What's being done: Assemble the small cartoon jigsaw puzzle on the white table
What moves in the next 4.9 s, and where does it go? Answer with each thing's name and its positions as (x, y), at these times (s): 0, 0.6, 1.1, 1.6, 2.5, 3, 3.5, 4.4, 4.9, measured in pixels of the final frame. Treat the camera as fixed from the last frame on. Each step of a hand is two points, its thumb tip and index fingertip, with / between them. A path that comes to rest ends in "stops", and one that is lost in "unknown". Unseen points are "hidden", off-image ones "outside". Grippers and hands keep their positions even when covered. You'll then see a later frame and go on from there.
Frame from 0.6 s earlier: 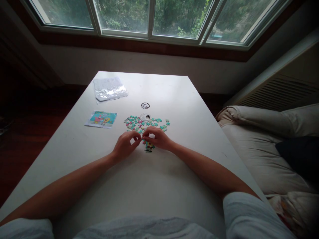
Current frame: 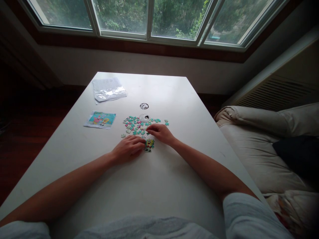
left hand: (141, 150)/(146, 149) (141, 150)/(146, 149) (141, 150)/(146, 149) (141, 150)/(146, 149) (141, 149)/(145, 150) (135, 135)/(138, 134) (128, 118)/(128, 118) stops
right hand: (148, 131)/(147, 132) (148, 135)/(146, 135) (147, 136)/(146, 136) (147, 136)/(147, 136) (144, 138)/(146, 138) (146, 135)/(147, 136) (147, 133)/(148, 134) (144, 142)/(146, 140) (145, 141)/(146, 141)

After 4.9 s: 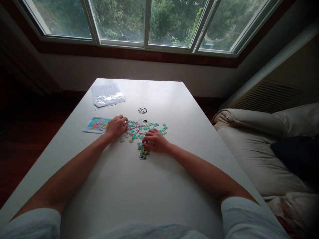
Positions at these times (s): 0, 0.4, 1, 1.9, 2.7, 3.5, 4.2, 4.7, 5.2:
partly assembled cartoon puzzle: (144, 151) (144, 151) (144, 151) (144, 144) stops
small colorful puzzle piece: (127, 123) (126, 123) (126, 123) (138, 137) (142, 141) (142, 142) (141, 143) hidden hidden
left hand: (127, 124)/(128, 123) (127, 125)/(126, 124) (126, 124)/(127, 124) (139, 141)/(137, 141) (142, 144)/(142, 144) (142, 144)/(142, 145) (141, 144)/(142, 146) (139, 151)/(143, 148) (140, 154)/(145, 146)

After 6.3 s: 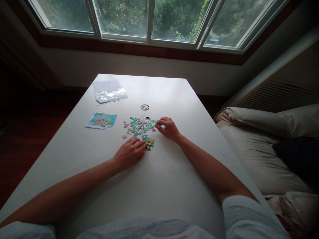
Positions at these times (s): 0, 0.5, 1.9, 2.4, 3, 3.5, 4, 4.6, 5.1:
small pinkish puzzle piece: (125, 123) (125, 123) (122, 124) (121, 125) (120, 126) (120, 127) (135, 134) (142, 142) (142, 144)
left hand: (143, 153)/(148, 146) (142, 146)/(146, 141) (120, 125)/(123, 124) (121, 127)/(121, 125) (120, 129)/(121, 126) (120, 130)/(120, 126) (136, 136)/(135, 134) (143, 144)/(143, 144) (142, 148)/(144, 145)
right hand: (156, 126)/(157, 128) (157, 125)/(158, 127) (156, 126)/(157, 129) (156, 126)/(157, 129) (156, 127)/(157, 129) (156, 127)/(157, 129) (156, 127)/(157, 130) (155, 128)/(156, 130) (149, 142)/(150, 138)

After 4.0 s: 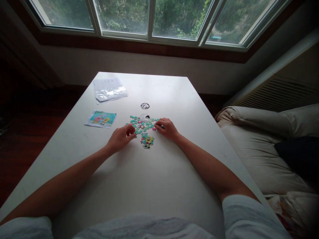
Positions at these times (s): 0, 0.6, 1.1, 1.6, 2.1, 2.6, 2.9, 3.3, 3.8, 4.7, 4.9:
small pinkish puzzle piece: (135, 132) (142, 141) (141, 143) (142, 144) hidden hidden hidden hidden hidden hidden hidden
left hand: (135, 135)/(134, 133) (142, 143)/(143, 143) (141, 147)/(143, 144) (142, 146)/(143, 144) (143, 151)/(146, 151) (143, 154)/(148, 155) (143, 157)/(151, 152) (147, 171)/(156, 149) unknown
right hand: (155, 126)/(156, 128) (155, 126)/(156, 129) (149, 140)/(149, 136) (148, 142)/(148, 137) (154, 128)/(155, 130) (161, 120)/(160, 122) (166, 117)/(165, 118) (165, 119)/(162, 119) (168, 130)/(166, 129) stops

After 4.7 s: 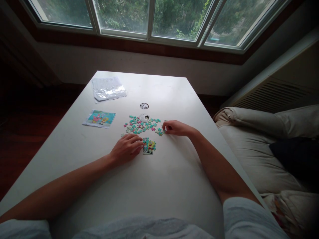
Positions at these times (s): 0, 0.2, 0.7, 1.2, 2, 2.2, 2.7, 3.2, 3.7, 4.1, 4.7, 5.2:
small teal puzzle piece: (164, 128) (164, 128) (162, 126) (162, 126) (148, 135) (147, 135) (147, 137) (148, 140) hidden hidden hidden hidden
left hand: (140, 147)/(145, 145) (139, 145)/(142, 144) (143, 156)/(149, 153) (143, 156)/(150, 152) (144, 162)/(151, 154) (144, 162)/(151, 154) (144, 160)/(151, 155) (144, 160)/(151, 155) (143, 163)/(151, 155) (143, 159)/(150, 153) (142, 156)/(149, 152) (142, 154)/(148, 151)
right hand: (166, 132)/(164, 131) (166, 131)/(165, 131) (162, 129)/(163, 128) (163, 127)/(162, 127) (149, 136)/(150, 135) (149, 137)/(147, 135) (148, 138)/(147, 137) (147, 137)/(148, 137) (154, 120)/(152, 118) (152, 121)/(152, 120) (153, 122)/(151, 120) (153, 122)/(149, 119)

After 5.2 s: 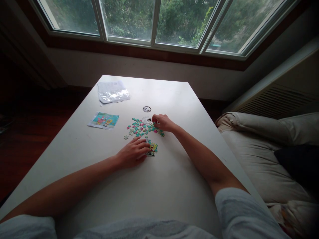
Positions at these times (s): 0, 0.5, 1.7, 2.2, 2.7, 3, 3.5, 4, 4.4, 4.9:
small teal puzzle piece: (153, 121) (150, 131) (149, 137) (149, 139) hidden hidden hidden hidden hidden hidden
left hand: (145, 156)/(152, 153) (145, 156)/(151, 152) (145, 155)/(150, 153) (146, 156)/(150, 153) (147, 158)/(153, 150) (148, 166)/(156, 149) (146, 159)/(154, 150) (146, 158)/(153, 149) (145, 154)/(151, 146) (144, 151)/(148, 144)
right hand: (156, 125)/(152, 122) (151, 133)/(149, 131) (150, 137)/(150, 138) (150, 137)/(149, 138) (160, 126)/(158, 126) (167, 123)/(166, 124) (168, 134)/(167, 132) (165, 135)/(161, 133) stops

